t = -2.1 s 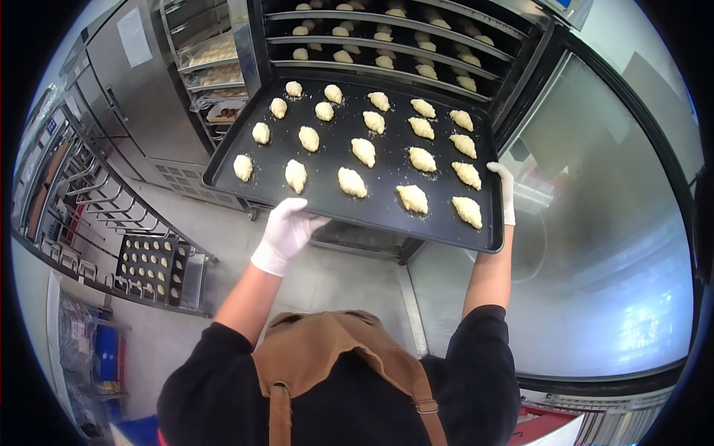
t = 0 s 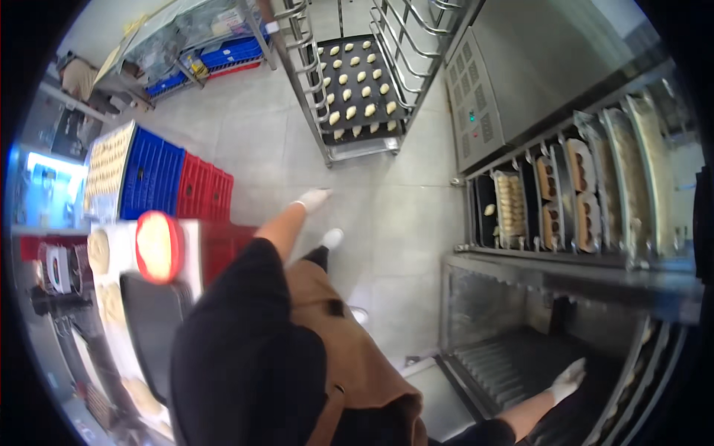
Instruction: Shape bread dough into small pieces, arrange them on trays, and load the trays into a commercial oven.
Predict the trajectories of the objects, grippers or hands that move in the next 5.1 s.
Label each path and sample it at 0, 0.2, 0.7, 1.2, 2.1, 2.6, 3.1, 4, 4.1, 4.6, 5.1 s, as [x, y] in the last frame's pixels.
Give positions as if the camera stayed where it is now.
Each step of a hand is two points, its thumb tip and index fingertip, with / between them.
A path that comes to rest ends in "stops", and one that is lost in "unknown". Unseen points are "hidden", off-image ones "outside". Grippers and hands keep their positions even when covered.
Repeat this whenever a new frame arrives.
black baking tray of dough pieces: [355, 83] [355, 83] [364, 90] [389, 152] outside [563, 445] [593, 395] [615, 347] [615, 345] [622, 367] [622, 367]
black baking tray of dough pieces: [364, 130] [364, 130] [364, 130] [364, 130] [364, 130] [364, 130] [364, 130] [364, 130] [364, 130] [364, 130] [359, 95]
left hand: [325, 199]/[327, 203] [342, 172]/[347, 179] [353, 207]/[358, 209] [324, 200]/[334, 196] [435, 304]/[454, 299] [520, 294]/[535, 297] [565, 298]/[572, 301] [306, 238]/[318, 244] [300, 242]/[312, 246] [331, 232]/[330, 229] [328, 181]/[333, 182]
right hand: [580, 360]/[579, 357] [459, 377]/[460, 378] [391, 206]/[390, 203] [394, 287]/[394, 274] [480, 427]/[486, 417] [544, 411]/[552, 393] [540, 381]/[554, 363] [606, 334]/[604, 321] [605, 335]/[604, 321] [593, 383]/[592, 370] [393, 313]/[389, 311]

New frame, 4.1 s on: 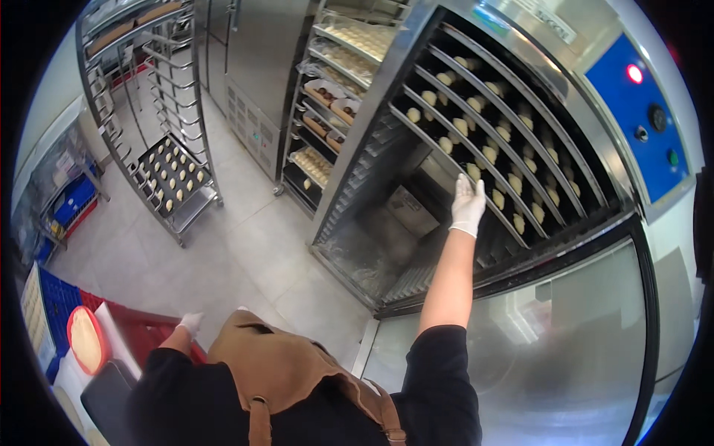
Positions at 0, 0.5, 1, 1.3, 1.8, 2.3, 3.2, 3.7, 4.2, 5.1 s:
black baking tray of dough pieces: [462, 155] [478, 151] stops
black baking tray of dough pieces: [171, 175] [171, 175] [176, 182] [176, 175] [184, 178] [213, 193] [404, 190] [435, 195] [453, 191] [473, 198]
left hand: [200, 324]/[212, 323] [219, 304]/[218, 304] [192, 266]/[196, 265] [200, 285]/[204, 284] [173, 266]/[177, 261] [186, 276]/[196, 268] [322, 205]/[341, 202] [385, 204]/[402, 201] [434, 192]/[439, 198] [463, 185]/[462, 186]
right hand: [478, 181]/[469, 177] [512, 215]/[503, 212] [312, 324]/[310, 327] [229, 247]/[228, 252] [265, 288]/[259, 281] [285, 298]/[281, 291] [475, 261]/[468, 255] [484, 273]/[486, 257] [464, 224]/[450, 222] [501, 218]/[493, 212]

